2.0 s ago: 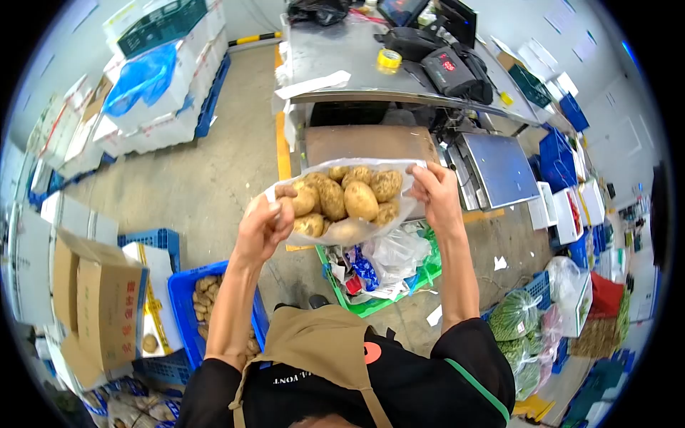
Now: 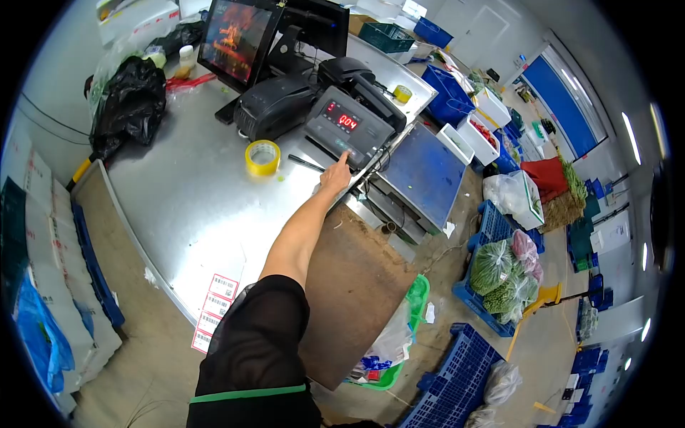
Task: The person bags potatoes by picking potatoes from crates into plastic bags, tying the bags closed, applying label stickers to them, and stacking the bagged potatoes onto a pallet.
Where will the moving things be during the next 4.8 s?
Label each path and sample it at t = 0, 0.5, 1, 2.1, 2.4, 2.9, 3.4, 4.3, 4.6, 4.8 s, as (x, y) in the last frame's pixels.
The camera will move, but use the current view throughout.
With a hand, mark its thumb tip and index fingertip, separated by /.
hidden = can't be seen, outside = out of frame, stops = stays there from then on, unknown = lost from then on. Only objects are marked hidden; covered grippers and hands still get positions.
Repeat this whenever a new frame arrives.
clear bag of potatoes: hidden hidden (366, 422) (337, 324) (335, 323) (340, 323) (329, 329) (332, 326) (332, 327) (328, 330)

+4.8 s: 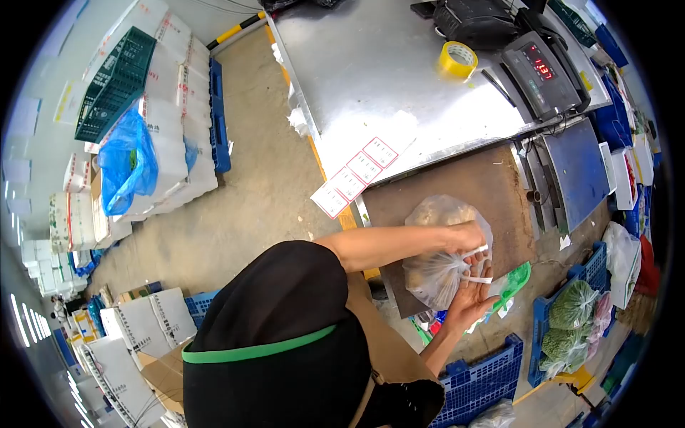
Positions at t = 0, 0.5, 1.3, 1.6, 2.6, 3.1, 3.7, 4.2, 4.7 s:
strip of red-bordered labels: (364, 167) (364, 167) (364, 167) (371, 165) (432, 272) (428, 276) (421, 258) (411, 262) (355, 316)
single barcode sticker: (380, 152) (380, 152) (380, 152) (382, 154) (460, 271) (463, 286) (484, 290) (485, 295) (483, 303)
left hand: (480, 250)/(484, 256) (479, 254)/(480, 253) (478, 235)/(485, 227) (382, 170)/(358, 151) (447, 276)/(448, 273) (439, 279)/(444, 277) (419, 265)/(426, 262) (409, 272)/(415, 267) (358, 325)/(364, 314)
right hand: (501, 296)/(491, 267) (483, 265)/(476, 261) (438, 281)/(447, 275) (453, 284)/(463, 275) (490, 296)/(493, 295) (473, 295)/(469, 293) (472, 294)/(485, 294) (456, 295)/(468, 284) (447, 286)/(445, 289)

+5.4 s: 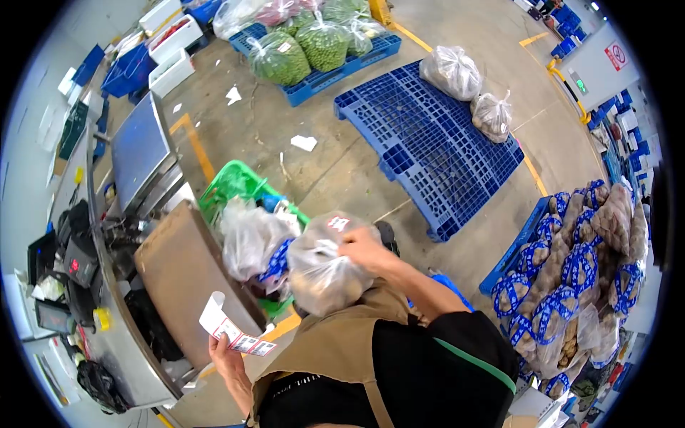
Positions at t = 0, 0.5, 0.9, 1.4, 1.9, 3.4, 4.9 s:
clear bag of potatoes: (332, 263) (459, 140) (477, 145) stops
strip of red-bordered labels: (230, 330) (351, 193) (377, 165) (367, 186) (215, 342) (139, 377) (139, 377)
left hand: (226, 335)/(220, 324) (346, 203)/(339, 197) (369, 169)/(360, 165) (368, 194)/(348, 186) (242, 370)/(243, 363) (184, 410)/(186, 409) outside
right hand: (342, 249)/(349, 253) (466, 142)/(467, 140) (454, 143)/(451, 145) (356, 176)/(350, 179) (187, 333)/(185, 331) (128, 367)/(121, 359) outside/(190, 425)

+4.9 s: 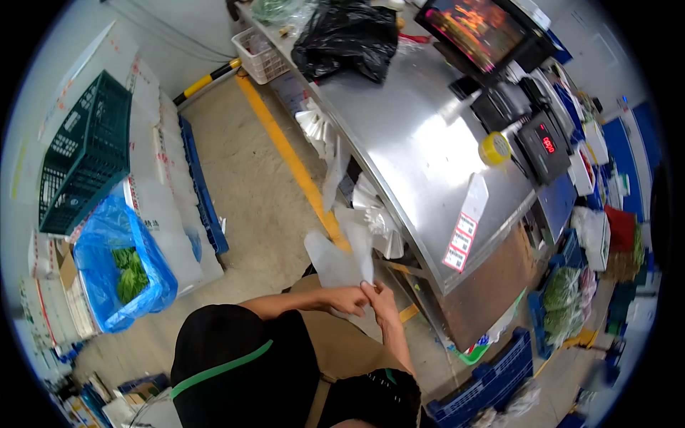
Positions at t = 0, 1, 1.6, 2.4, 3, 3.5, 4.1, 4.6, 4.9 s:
translucent plastic bag: (342, 255) (398, 406) (415, 384) (441, 420) (444, 427) (450, 427) (426, 418) (428, 406) (427, 408)
left hand: (361, 314)/(355, 307) (413, 379)/(411, 376) (437, 382)/(432, 380) (479, 407)/(478, 404) (477, 410)/(476, 412) outside (436, 420)/(437, 415) (429, 410)/(432, 406) (429, 412)/(431, 408)
right hand: (369, 286)/(369, 282) (427, 420)/(439, 413) (435, 383)/(435, 381) (379, 427)/outside outside (425, 417)/(420, 415) (372, 408)/(363, 410) (362, 401)/(351, 402) (345, 409)/(342, 402)

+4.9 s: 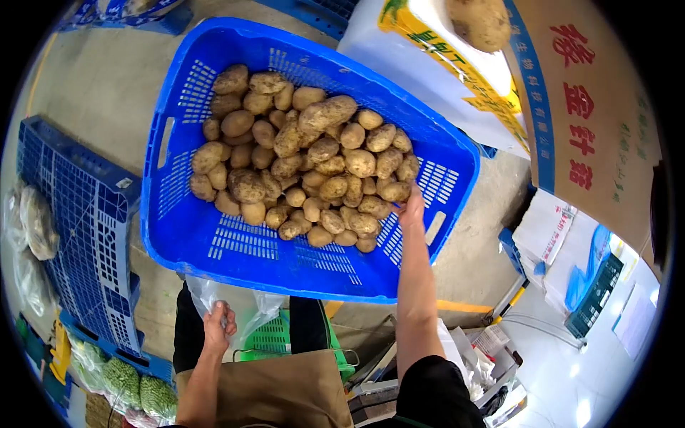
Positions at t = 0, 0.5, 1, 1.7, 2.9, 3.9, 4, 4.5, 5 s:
translucent plastic bag: (236, 305) (225, 303) (209, 303) (195, 287) (200, 287) (189, 283) (192, 284) (197, 292) (206, 289)
dirt-speckled potato: (394, 192) (392, 174) (228, 304) hidden hidden hidden hidden hidden hidden
long yellow potato: hidden (334, 186) (334, 186) (334, 186) (317, 188) (307, 225) (305, 274) hidden hidden
oval yellow potato: hidden hidden hidden hidden (288, 191) (282, 206) (277, 254) hidden hidden
left hand: (219, 302)/(227, 309) (207, 302)/(221, 301) (192, 316)/(209, 316) (186, 293)/(200, 294) (192, 291)/(205, 293) (189, 292)/(201, 290) (188, 293)/(200, 293) (188, 308)/(200, 311) (201, 294)/(212, 298)
right hand: (408, 179)/(404, 177) (379, 185)/(387, 175) (232, 319)/(234, 295) (318, 198)/(347, 180) (319, 201)/(326, 183) (312, 239)/(313, 213) (325, 284)/(308, 253) (237, 300)/(236, 285) (355, 157)/(381, 158)

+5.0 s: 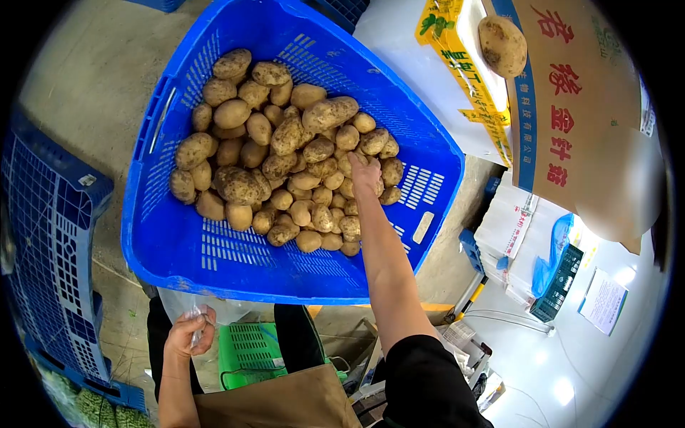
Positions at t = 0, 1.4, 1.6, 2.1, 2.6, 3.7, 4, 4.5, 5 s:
translucent plastic bag: (203, 308) (200, 310) (195, 312) (207, 309) (212, 307) (203, 306) (204, 307) (208, 303) (185, 307)
oval speckled potato: (355, 164) (302, 322) (229, 322) hidden hidden hidden hidden hidden hidden
round brown potato: hidden (332, 345) (257, 346) hidden hidden hidden hidden hidden hidden
smooth tan potato: hidden (363, 168) (363, 168) (363, 168) (363, 168) (361, 169) (365, 171) (378, 172) (284, 335)
brown potato: hidden (387, 173) (387, 173) (387, 173) (391, 167) hidden hidden hidden (309, 371)
left hand: (198, 315)/(211, 318) (204, 320)/(214, 325) (204, 335)/(212, 342) (209, 329)/(217, 337) (224, 307)/(235, 311) (216, 303)/(219, 314) (219, 302)/(222, 312) (211, 304)/(214, 312) (195, 320)/(209, 301)
right hand: (351, 159)/(373, 161) (326, 332)/(300, 311) (247, 325)/(237, 330) (381, 191)/(390, 180) (381, 173)/(391, 155) (363, 174)/(380, 169) (361, 174)/(387, 168) (376, 182)/(390, 168) (315, 342)/(314, 332)

